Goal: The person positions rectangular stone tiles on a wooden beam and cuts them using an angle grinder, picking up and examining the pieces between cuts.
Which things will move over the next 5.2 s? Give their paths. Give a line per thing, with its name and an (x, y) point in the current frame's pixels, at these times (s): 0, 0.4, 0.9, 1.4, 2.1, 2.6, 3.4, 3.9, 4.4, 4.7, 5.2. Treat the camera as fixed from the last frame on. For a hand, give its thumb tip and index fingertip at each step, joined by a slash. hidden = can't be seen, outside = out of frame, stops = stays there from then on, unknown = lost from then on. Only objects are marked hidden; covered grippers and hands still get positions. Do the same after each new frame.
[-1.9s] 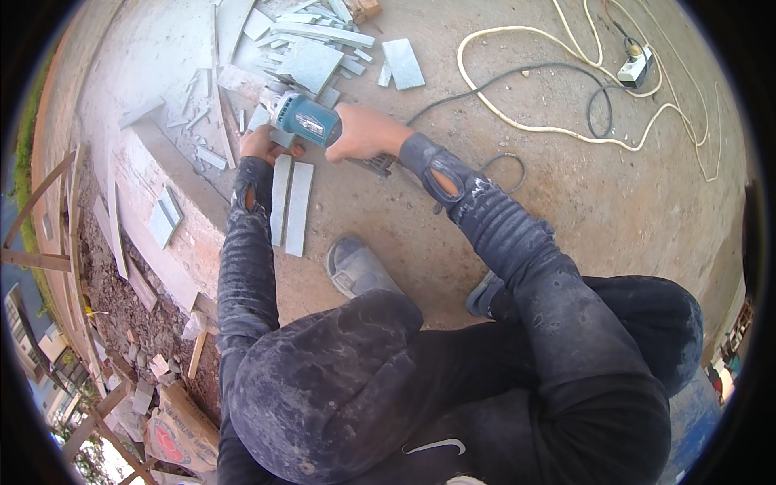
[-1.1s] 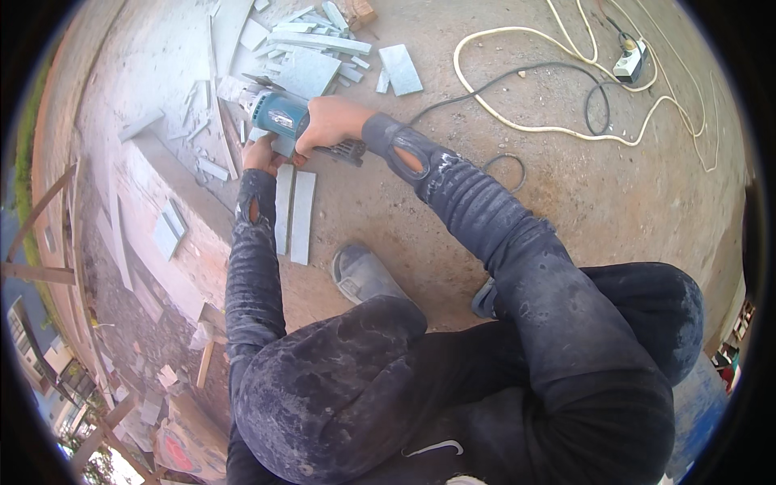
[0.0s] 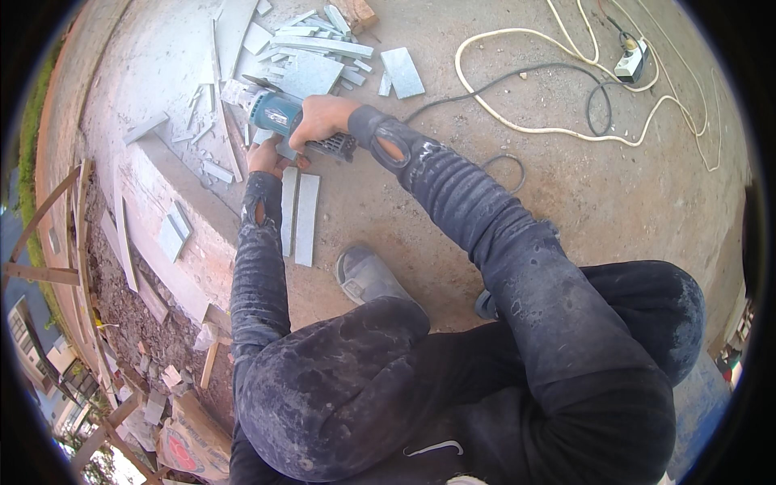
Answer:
teal angle grinder: (280, 116) (282, 117) (285, 117) (289, 119) (293, 119) (302, 125) (304, 125) (315, 131) (316, 131) (323, 135) (336, 141)
right hand: (305, 148)/(321, 135) (305, 149)/(322, 139) (309, 153)/(328, 137) (315, 157)/(331, 141) (320, 155)/(334, 142) (330, 160)/(341, 144) (331, 160)/(342, 145) (343, 168)/(351, 142) (344, 168)/(352, 141) (348, 170)/(353, 142) (358, 172)/(361, 146)

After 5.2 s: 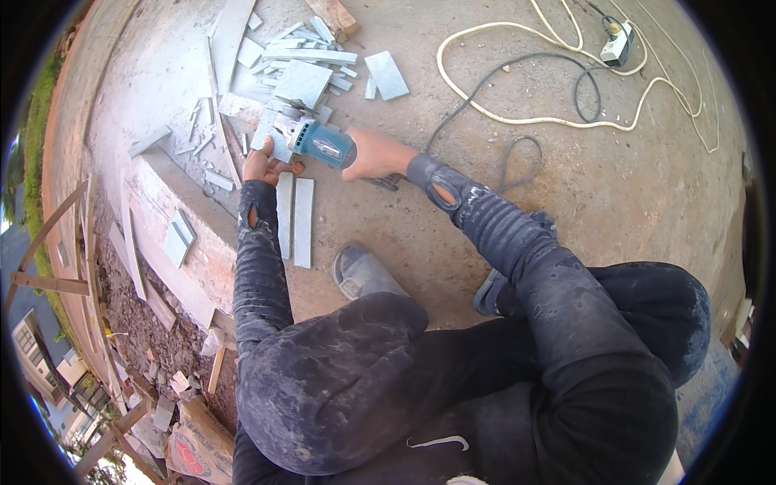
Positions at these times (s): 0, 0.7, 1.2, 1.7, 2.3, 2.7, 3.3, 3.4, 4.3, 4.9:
teal angle grinder: (327, 145) (318, 141) (305, 136) (295, 129) (299, 131) (308, 134) (317, 137) (318, 139) (298, 125) (403, 34)
left hand: (268, 137)/(270, 136) (268, 138)/(268, 137) (267, 140)/(269, 139) (269, 141)/(268, 140) (268, 140)/(268, 139) (268, 140)/(270, 138) (268, 138)/(269, 135) (268, 138)/(268, 136) (268, 142)/(260, 143) (332, 84)/(290, 57)
right hand: (350, 174)/(352, 149) (344, 169)/(348, 144) (334, 168)/(341, 142) (319, 161)/(331, 144) (328, 163)/(339, 146) (336, 167)/(345, 147) (342, 169)/(351, 150) (343, 171)/(351, 151) (320, 159)/(328, 133) (408, 73)/(418, 67)

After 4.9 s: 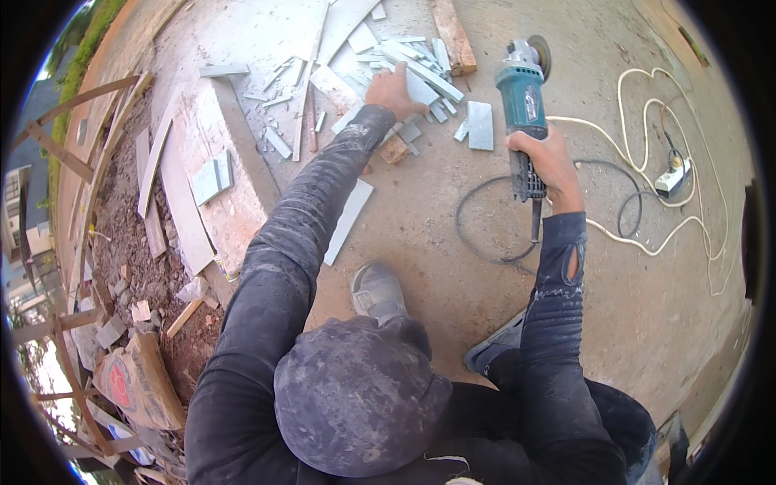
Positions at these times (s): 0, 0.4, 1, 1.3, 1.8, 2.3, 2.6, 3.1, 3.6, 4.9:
teal angle grinder: (524, 103) (528, 102) (482, 101) (460, 110) (404, 124) (364, 118) (359, 117) (360, 119) (363, 120) (370, 127)
pale green stone tile: (352, 120) (352, 120) (352, 120) (352, 120) (372, 128) (357, 130) stops
pale green square stone tile: (416, 90) (336, 90) (241, 229) stops
left hand: (429, 108)/(402, 64) (371, 105)/(320, 79) (265, 213)/(228, 206) (345, 141)/(339, 141) (356, 126)/(352, 130) (349, 134)/(342, 123) (346, 135)/(347, 130) stops
right hand: (514, 139)/(520, 137) (518, 136)/(522, 139) (477, 140)/(483, 136) (455, 152)/(462, 145) (412, 162)/(428, 144) (374, 157)/(394, 141) (369, 154)/(389, 138) (372, 155)/(388, 139) (372, 157)/(391, 141) (380, 171)/(399, 154)

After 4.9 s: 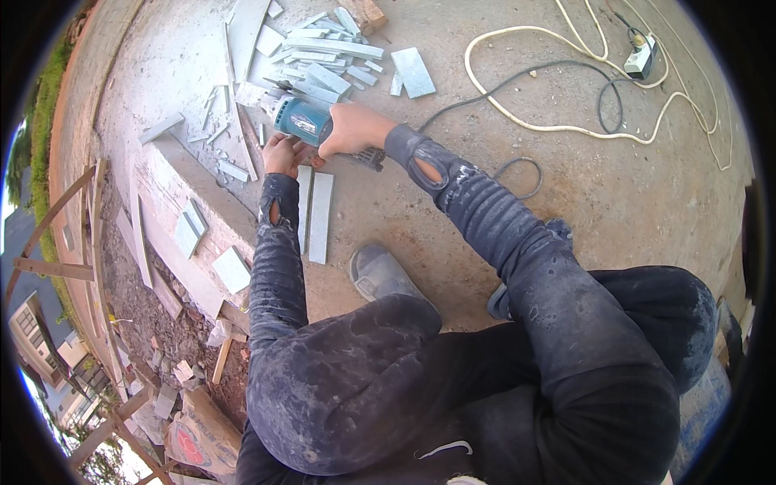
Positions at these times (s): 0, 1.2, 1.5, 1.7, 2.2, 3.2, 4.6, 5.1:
teal angle grinder: (304, 121) (324, 129) (330, 132) (336, 134) (348, 139) (341, 137) (297, 117) (292, 112)
pale green stone tile: (284, 133) (288, 128) (287, 127) (287, 125) (292, 119) (290, 122) (286, 132) (286, 131)
right hand: (330, 159)/(345, 133) (352, 164)/(363, 136) (358, 166)/(367, 139) (364, 169)/(372, 140) (375, 172)/(382, 142) (370, 170)/(376, 141) (324, 148)/(338, 132) (319, 145)/(334, 131)

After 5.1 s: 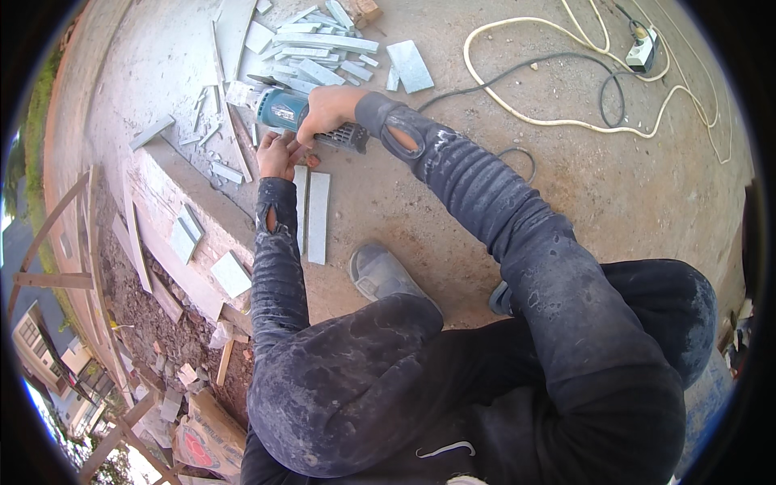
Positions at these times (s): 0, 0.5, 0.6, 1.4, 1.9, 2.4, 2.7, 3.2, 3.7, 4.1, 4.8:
teal angle grinder: (285, 112) (291, 114) (292, 114) (299, 116) (302, 117) (307, 119) (308, 119) (311, 120) (316, 122) (318, 123) (324, 124)
right hand: (314, 145)/(329, 129) (319, 148)/(335, 131) (320, 148)/(337, 131) (329, 149)/(344, 137) (333, 150)/(347, 140) (337, 153)/(353, 140) (339, 154)/(356, 139) (340, 154)/(357, 141) (346, 156)/(361, 145) (349, 157)/(364, 144) (355, 160)/(370, 146)

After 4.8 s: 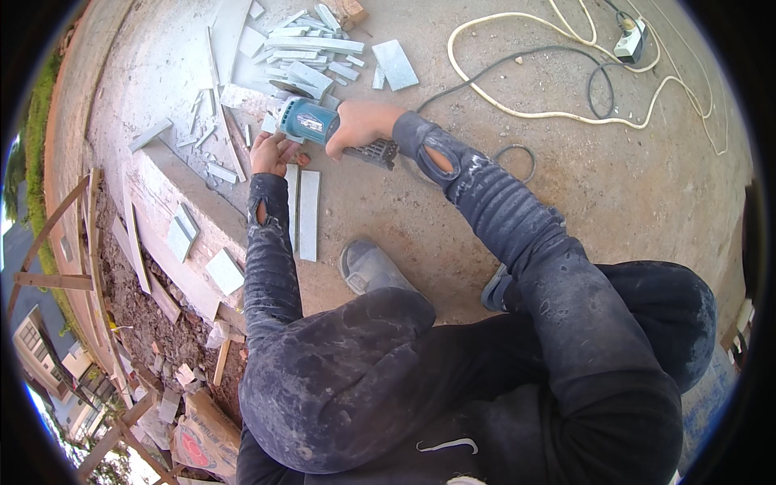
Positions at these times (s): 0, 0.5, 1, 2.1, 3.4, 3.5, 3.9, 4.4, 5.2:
teal angle grinder: (312, 122) (317, 124) (319, 125) (316, 116) (345, 66) (344, 67) (345, 62) (353, 61) (347, 74)
pale green stone tile: (278, 126) (278, 125) (279, 122) (282, 122) (175, 251) stops
pale green square stone tile: (224, 273) (224, 273) (224, 273) (224, 273) (224, 273) (224, 273) (224, 273) (232, 284) (290, 109)
left hand: (279, 133)/(276, 130) (280, 132)/(277, 128) (279, 133)/(276, 132) (282, 126)/(281, 128) (178, 259)/(183, 257) (179, 254)/(184, 253) (210, 258)/(198, 256) (234, 278)/(215, 271) (273, 116)/(272, 118)
right hand: (341, 157)/(357, 143) (348, 159)/(361, 144) (348, 160)/(359, 147) (340, 151)/(353, 129) (365, 101)/(373, 94) (363, 102)/(371, 94) (364, 96)/(375, 93) (370, 96)/(380, 91) (362, 121)/(376, 105)

